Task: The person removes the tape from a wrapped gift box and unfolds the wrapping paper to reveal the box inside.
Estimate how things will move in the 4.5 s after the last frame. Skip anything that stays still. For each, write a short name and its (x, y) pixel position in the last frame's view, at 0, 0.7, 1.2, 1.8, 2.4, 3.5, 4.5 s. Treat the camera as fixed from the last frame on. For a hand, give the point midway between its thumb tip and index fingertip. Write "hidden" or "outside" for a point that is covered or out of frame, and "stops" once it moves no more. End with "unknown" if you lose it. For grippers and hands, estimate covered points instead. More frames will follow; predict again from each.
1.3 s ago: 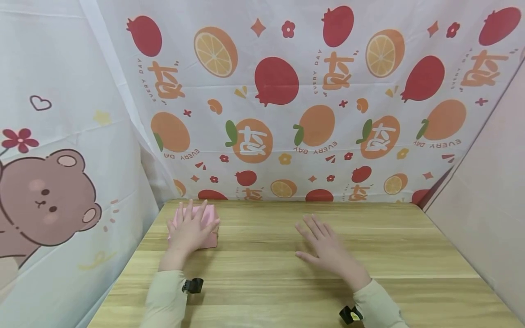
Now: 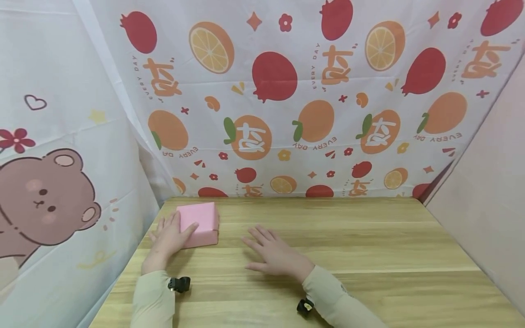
pink gift wrapping paper: (206, 224) (217, 224) (231, 225) (248, 230) (268, 235) (290, 235) (289, 235)
right hand: (229, 253) (217, 246) (231, 246) (253, 249) (278, 254) (302, 239) (297, 226)

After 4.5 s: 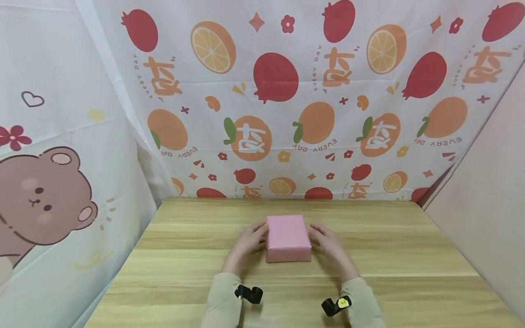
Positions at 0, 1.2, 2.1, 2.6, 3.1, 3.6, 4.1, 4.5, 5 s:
pink gift wrapping paper: (288, 237) (291, 232) (295, 224) (295, 224) (298, 228) (298, 233) (298, 239) stops
left hand: (254, 225) (256, 215) (262, 220) (261, 222) (264, 224) (261, 226) (263, 233) (261, 230) (267, 230)
right hand: (296, 228) (298, 222) (303, 219) (302, 221) (307, 225) (308, 229) (305, 235) (310, 230) (305, 230)

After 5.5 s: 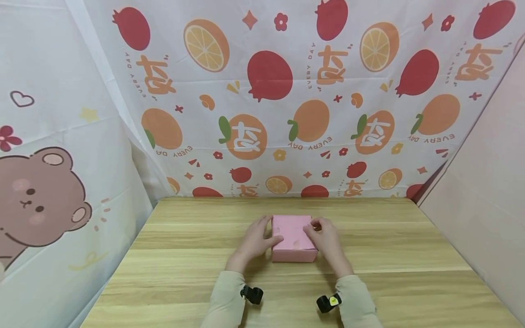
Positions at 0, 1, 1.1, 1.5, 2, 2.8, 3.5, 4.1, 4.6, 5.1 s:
right hand: (294, 227) (298, 226) (300, 225) (305, 225) (307, 227) (311, 229) (322, 231) (322, 228) (318, 227) (310, 227)

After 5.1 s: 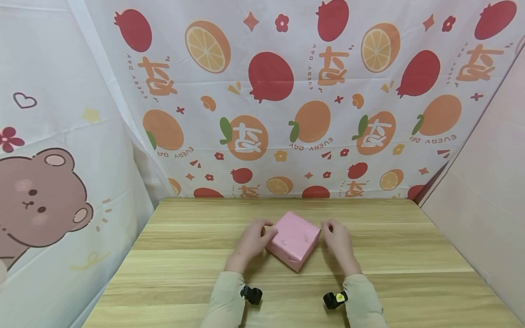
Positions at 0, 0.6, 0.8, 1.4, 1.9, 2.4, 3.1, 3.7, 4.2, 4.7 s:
right hand: (311, 228) (299, 227) (294, 227) (295, 229) (299, 229) (305, 229) (308, 230) (307, 226) stops

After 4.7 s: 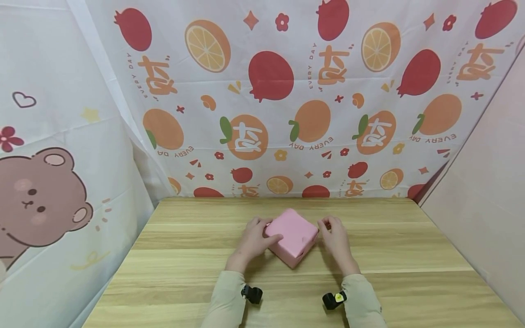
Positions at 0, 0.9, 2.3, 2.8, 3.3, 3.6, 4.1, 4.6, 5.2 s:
left hand: (264, 228) (262, 236) (262, 236) (262, 237) (262, 237) (262, 237) (261, 227) (265, 216) (267, 217)
right hand: (306, 224) (294, 226) (303, 228) (306, 228) (311, 226) (311, 225) (304, 221) (291, 215) (292, 214)

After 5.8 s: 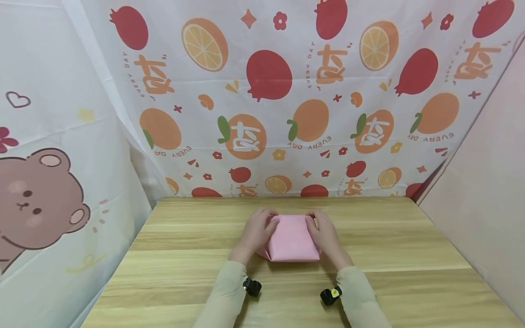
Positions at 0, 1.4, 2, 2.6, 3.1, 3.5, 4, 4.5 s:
pink gift wrapping paper: (293, 239) (293, 250) (294, 265) stops
left hand: (265, 218) (261, 270) (262, 318) (257, 305) (257, 294) (254, 277) (253, 264) (253, 249)
right hand: (292, 217) (316, 263) (311, 295) (300, 295) (297, 283) (304, 267) (303, 263) (306, 248)

